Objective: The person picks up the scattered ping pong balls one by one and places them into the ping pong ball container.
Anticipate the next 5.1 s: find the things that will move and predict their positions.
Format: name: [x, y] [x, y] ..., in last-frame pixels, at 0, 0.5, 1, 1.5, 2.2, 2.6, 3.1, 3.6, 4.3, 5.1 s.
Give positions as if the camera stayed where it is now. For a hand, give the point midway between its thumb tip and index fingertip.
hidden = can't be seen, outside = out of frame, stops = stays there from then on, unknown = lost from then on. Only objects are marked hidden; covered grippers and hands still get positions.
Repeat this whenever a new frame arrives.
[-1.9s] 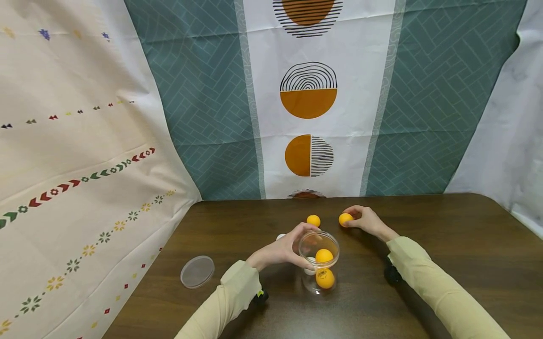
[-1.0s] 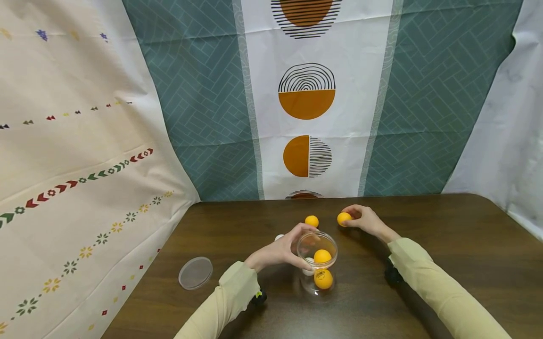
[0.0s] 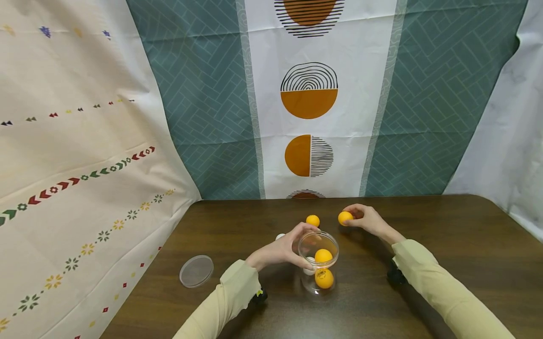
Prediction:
orange ping pong ball: [345, 218] [346, 218] [344, 217] [341, 215] [336, 213] [333, 214] [327, 217] [323, 223] [319, 230] [311, 271]
right hand: [342, 218] [343, 217] [342, 216] [338, 214] [333, 212] [331, 212] [324, 217] [320, 224] [316, 229] [315, 233]

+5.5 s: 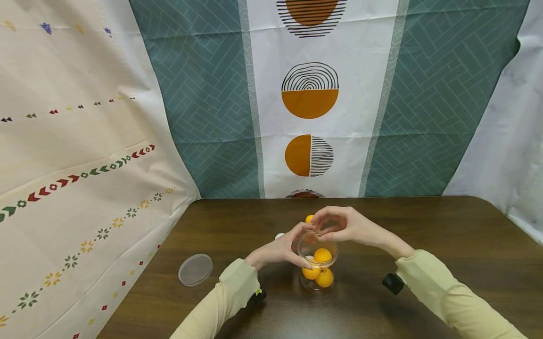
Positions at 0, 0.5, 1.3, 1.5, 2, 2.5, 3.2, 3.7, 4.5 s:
left hand: [312, 247] [312, 249] [312, 248] [312, 248] [311, 247] [309, 248] [307, 249] [306, 248] [298, 236]
right hand: [316, 231] [321, 222] [332, 225] [331, 232] [329, 243] [324, 246] [320, 248] stops

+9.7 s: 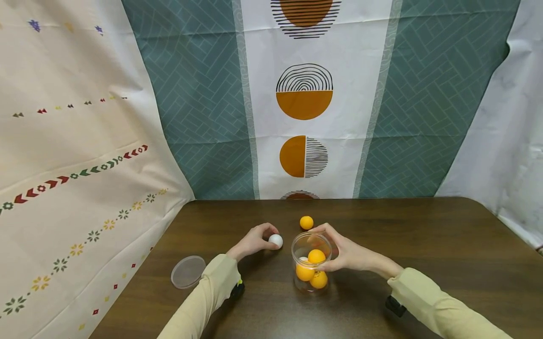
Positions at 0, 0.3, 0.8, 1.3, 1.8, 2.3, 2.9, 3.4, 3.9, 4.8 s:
white ping pong ball: [275, 241] [275, 241] [274, 239] [275, 237] [278, 232] [280, 229] [283, 223] [289, 222] [293, 223] [302, 231]
left hand: [276, 241] [275, 241] [275, 239] [275, 236] [277, 231] [279, 228] [282, 222] [287, 220] [292, 221] [300, 230]

